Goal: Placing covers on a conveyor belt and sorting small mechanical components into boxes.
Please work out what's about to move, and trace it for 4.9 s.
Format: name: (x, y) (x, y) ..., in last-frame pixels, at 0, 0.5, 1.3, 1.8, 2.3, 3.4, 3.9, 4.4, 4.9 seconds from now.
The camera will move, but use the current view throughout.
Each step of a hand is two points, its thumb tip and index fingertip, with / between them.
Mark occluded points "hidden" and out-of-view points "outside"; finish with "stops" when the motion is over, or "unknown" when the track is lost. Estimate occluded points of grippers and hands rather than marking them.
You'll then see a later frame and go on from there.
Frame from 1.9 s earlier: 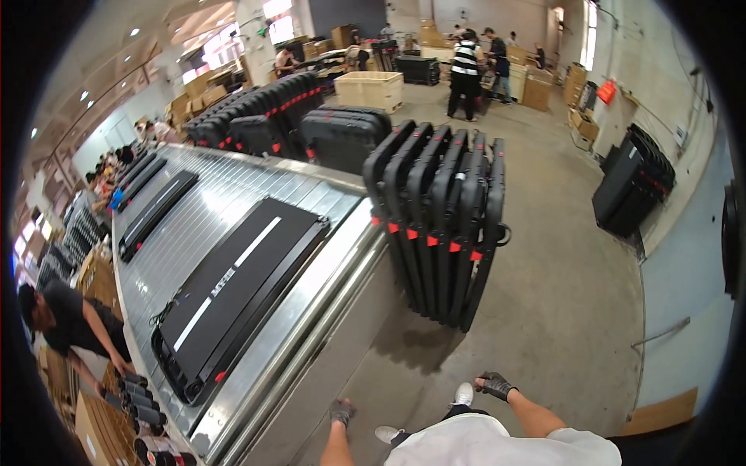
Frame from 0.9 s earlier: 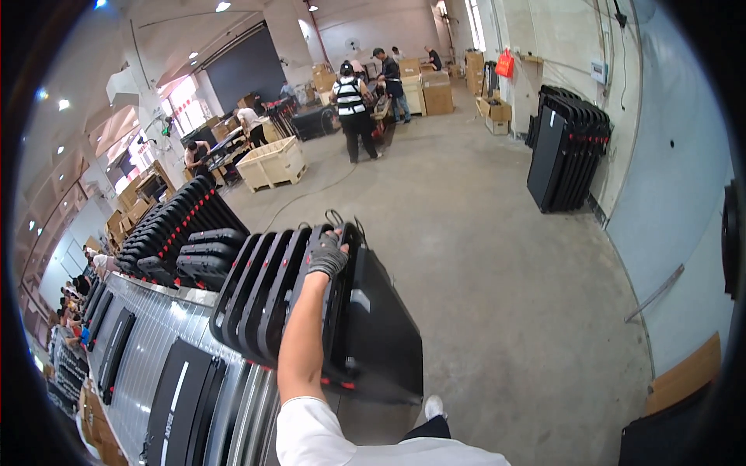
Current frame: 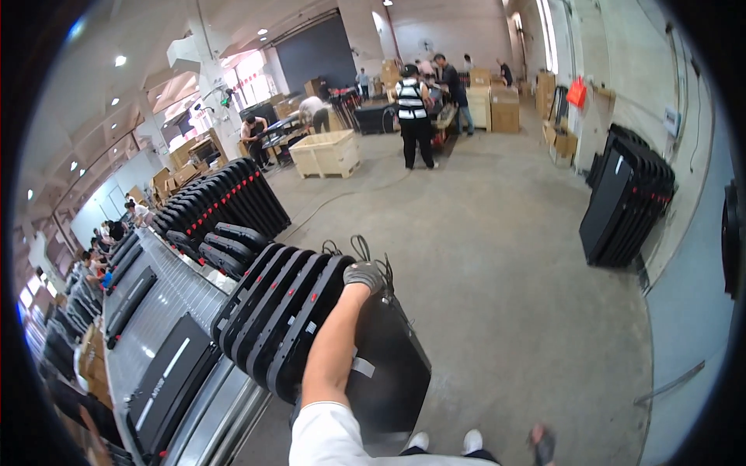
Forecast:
black treadmill deck cover: (380, 355) (375, 419) (365, 448) (360, 456) (347, 461) outside outside outside outside
left hand: (374, 276)/(372, 273) (365, 375)/(363, 361) (333, 458)/(336, 433) outside/(329, 446) outside/(292, 462) outside outside unknown
right hand: (536, 425)/(535, 424) (531, 419)/(527, 427) (510, 432)/(511, 435) (491, 410)/(494, 411) outside (392, 443)/(386, 438) (377, 465)/(373, 461) outside (164, 439)/(168, 420)

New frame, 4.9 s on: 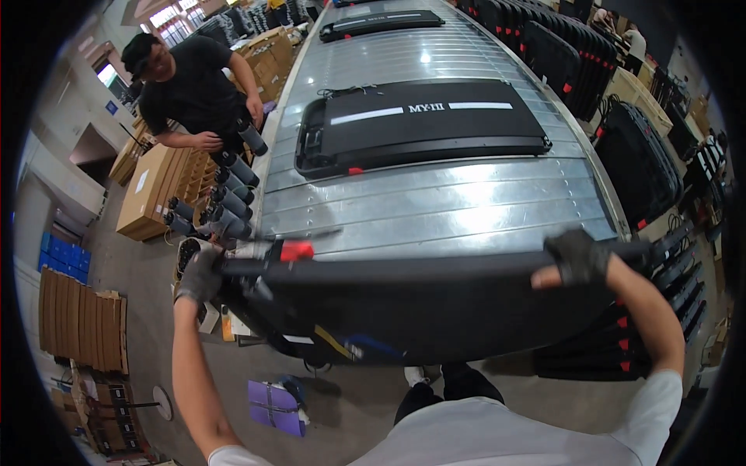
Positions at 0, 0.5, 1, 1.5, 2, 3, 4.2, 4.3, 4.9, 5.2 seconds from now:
black treadmill deck cover: (414, 306) (443, 256) (441, 258) (427, 260) (432, 256) (412, 240) stops
left hand: (219, 261)/(221, 252) (383, 386)/(375, 380) (389, 325)/(398, 325) (389, 321)/(397, 321) (385, 310)/(394, 314) (332, 457)/(331, 459) (214, 372)/(217, 371) (209, 360)/(212, 360) (201, 330)/(202, 329) (198, 328)/(199, 327)
right hand: (534, 284)/(556, 256) (483, 323)/(485, 322) (555, 304)/(538, 304) (553, 299)/(536, 298) (553, 289)/(536, 290) (469, 384)/(470, 386) (246, 354)/(251, 354) (237, 349)/(243, 350) (197, 252)/(200, 246) (209, 251)/(212, 244)

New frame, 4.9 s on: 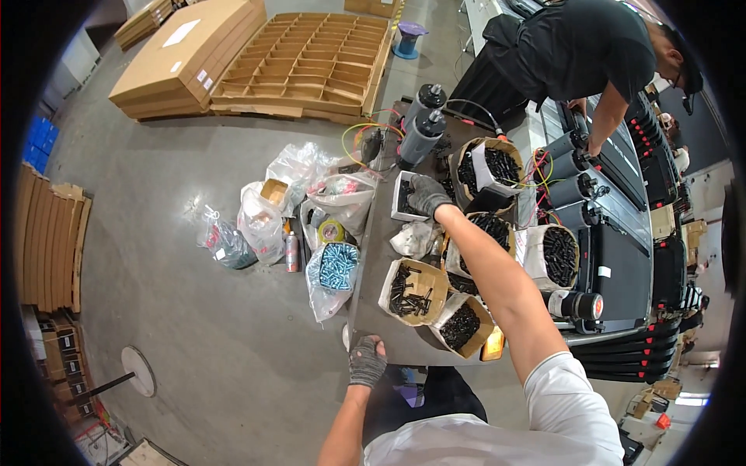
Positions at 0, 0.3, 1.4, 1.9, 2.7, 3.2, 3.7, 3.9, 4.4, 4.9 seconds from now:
handful of black bolts: hidden hidden hidden hidden (415, 282) (418, 283) (435, 321) (441, 337) (456, 322) (485, 309)
pinch of black washers: hidden hidden hidden hidden (452, 320) (458, 319) (457, 322) (458, 333) (466, 335) (491, 314)
left hand: (381, 341)/(378, 339) (382, 341)/(381, 338) (372, 338)/(370, 334) (375, 330)/(373, 325) (412, 295)/(413, 284) (421, 290)/(421, 279) (436, 330)/(436, 314) (443, 339)/(444, 330) (456, 327)/(456, 315) (483, 311)/(485, 303)
right hand: (411, 197)/(410, 185) (406, 196)/(408, 185) (459, 287)/(451, 277) (469, 334)/(461, 314) (469, 325)/(456, 320) (462, 323)/(461, 315) (460, 327)/(461, 317) (463, 335)/(462, 327) (467, 341)/(468, 329) (492, 321)/(491, 314)

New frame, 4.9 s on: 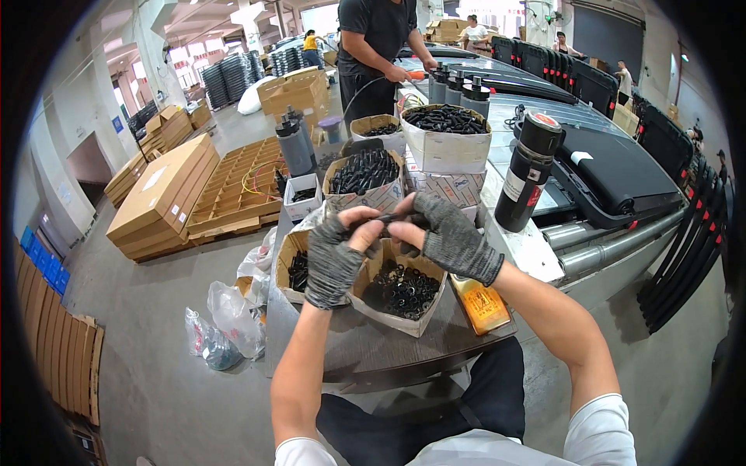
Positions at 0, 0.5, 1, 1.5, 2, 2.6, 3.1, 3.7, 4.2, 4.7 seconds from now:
handful of black bolts: (375, 220) (335, 222) (360, 236) (375, 241) (377, 238) (373, 233) (382, 242) stops
pinch of black washers: hidden hidden (402, 276) (401, 254) (391, 247) (395, 240) (400, 240) (402, 238) (400, 239) (393, 234)
left hand: (371, 223)/(371, 214) (334, 225)/(331, 217) (363, 238)/(362, 233) (372, 245)/(370, 240) (378, 241)/(371, 238) (363, 234)/(363, 233) (376, 245)/(372, 241) stops
right hand: (398, 231)/(395, 226) (409, 296)/(390, 282) (408, 278)/(400, 272) (411, 245)/(397, 247) (396, 246)/(390, 243) (417, 240)/(395, 229) (412, 238)/(400, 226) (409, 236)/(404, 232) (410, 235)/(400, 233) (397, 229)/(397, 218)

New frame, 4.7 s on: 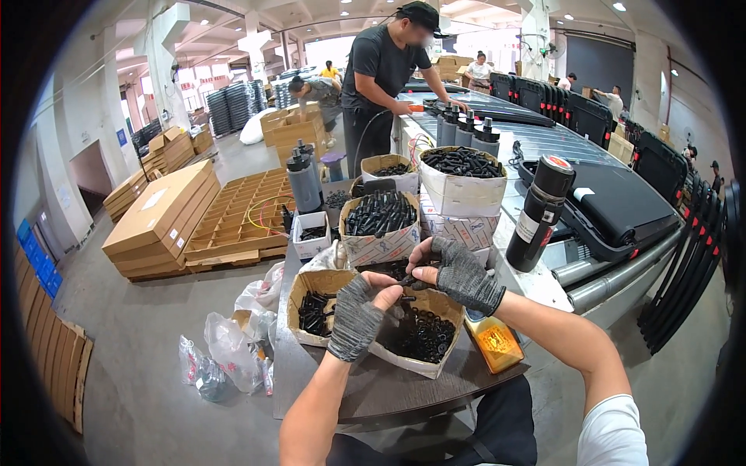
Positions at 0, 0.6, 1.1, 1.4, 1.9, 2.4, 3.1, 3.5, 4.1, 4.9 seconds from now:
handful of black bolts: (401, 284) (395, 278) (391, 275) (385, 270) (372, 267) (370, 269) (376, 271) (363, 182) (356, 183) hidden
left hand: (400, 288)/(393, 286) (391, 282)/(384, 283) (386, 282)/(383, 281) (375, 275)/(375, 276) (356, 266)/(357, 265) (359, 268)/(360, 269) (373, 274)/(366, 273) (387, 280)/(383, 267) (397, 287)/(400, 281) (331, 310)/(334, 298)
right hand: (415, 272)/(414, 261) (410, 263)/(406, 256) (403, 262)/(401, 251) (396, 257)/(391, 245) (386, 257)/(382, 258) (381, 268)/(376, 262) (380, 261)/(375, 250) (367, 185)/(363, 177) (361, 191)/(356, 190) (408, 306)/(401, 301)

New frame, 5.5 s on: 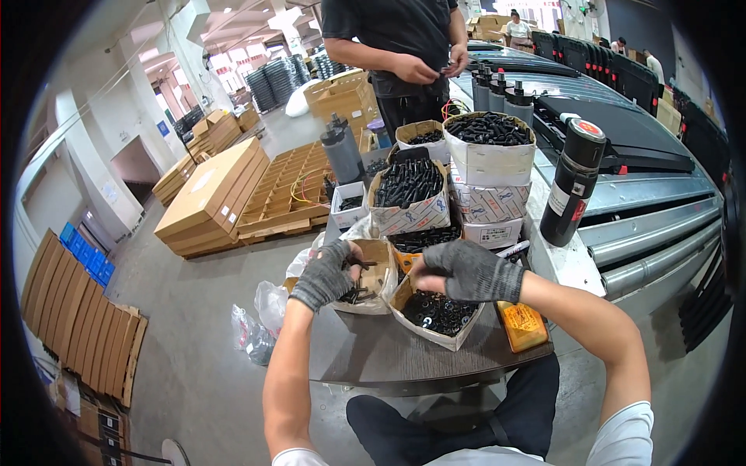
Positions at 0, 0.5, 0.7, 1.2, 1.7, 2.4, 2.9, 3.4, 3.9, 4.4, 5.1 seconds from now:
handful of black bolts: (362, 263) (400, 242) (408, 227) (403, 235) (392, 228) (394, 240) (418, 253) (431, 249) (425, 247) (421, 238) (413, 242)
pinch of black washers: (415, 282) (415, 241) (419, 226) (413, 234) hidden hidden hidden hidden hidden hidden hidden
pinch of black washers: hidden hidden hidden hidden hidden (437, 294) (449, 269) (444, 255) (437, 252) (431, 244) (424, 240)
left hand: (359, 269)/(360, 257) (405, 248)/(404, 235) (413, 233)/(411, 219) (406, 241)/(403, 224) (385, 231)/(380, 221) (402, 239)/(403, 230) (417, 252)/(417, 246) (431, 253)/(424, 244) (419, 247)/(413, 242) (415, 245)/(406, 241) (396, 234)/(395, 232)
right hand: (423, 289)/(421, 277) (417, 242)/(410, 239) (426, 232)/(421, 226) (419, 235)/(415, 226) (443, 319)/(432, 306) (440, 294)/(440, 297) (452, 270)/(448, 276) (449, 256)/(443, 264) (442, 256)/(440, 250) (436, 247)/(434, 244) (429, 241)/(427, 234)

